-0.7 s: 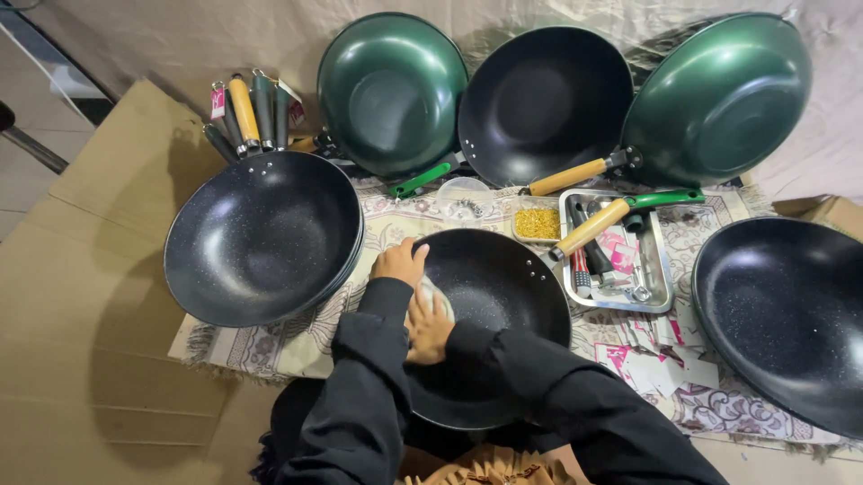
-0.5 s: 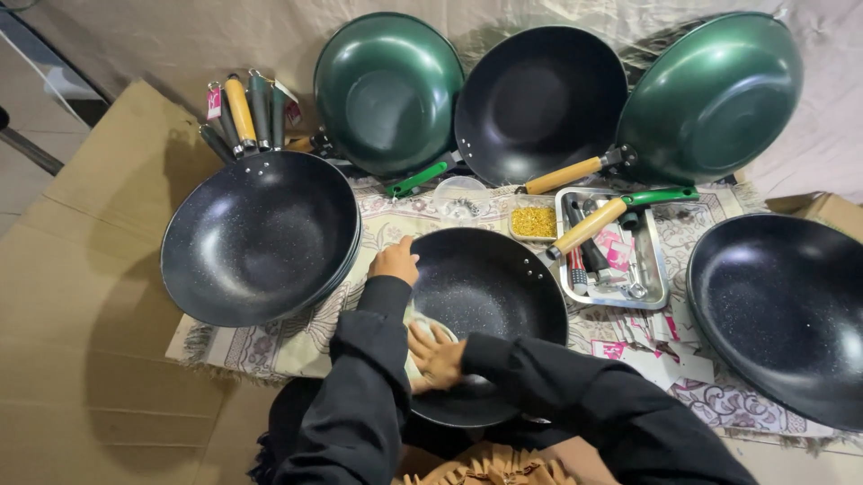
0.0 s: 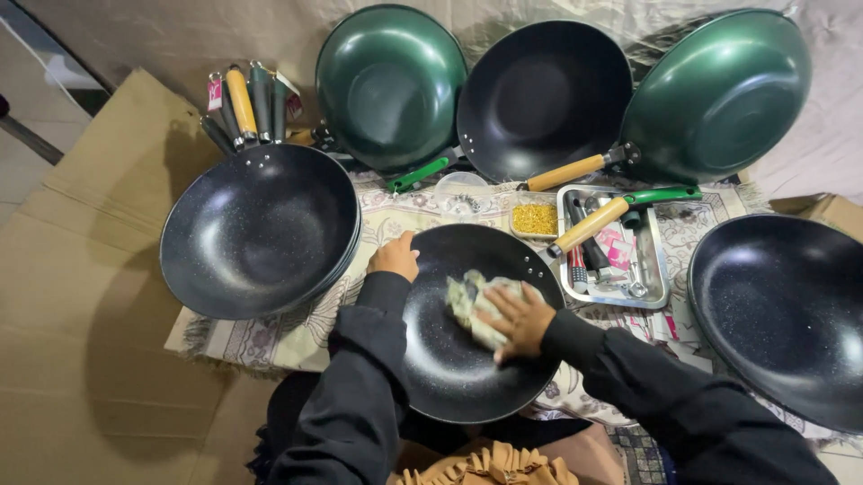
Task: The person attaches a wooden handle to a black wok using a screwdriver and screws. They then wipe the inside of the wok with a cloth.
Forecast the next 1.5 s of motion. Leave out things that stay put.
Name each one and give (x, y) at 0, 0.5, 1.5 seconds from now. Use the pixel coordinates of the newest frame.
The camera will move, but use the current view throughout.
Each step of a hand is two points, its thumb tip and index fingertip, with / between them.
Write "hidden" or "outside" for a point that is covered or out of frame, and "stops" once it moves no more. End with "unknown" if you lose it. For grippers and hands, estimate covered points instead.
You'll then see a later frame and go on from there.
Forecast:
crumpled pale cloth: (485, 309) (438, 278) (509, 311)
right hand: (496, 360)/(478, 312) (411, 336)/(421, 280) (513, 367)/(499, 315)

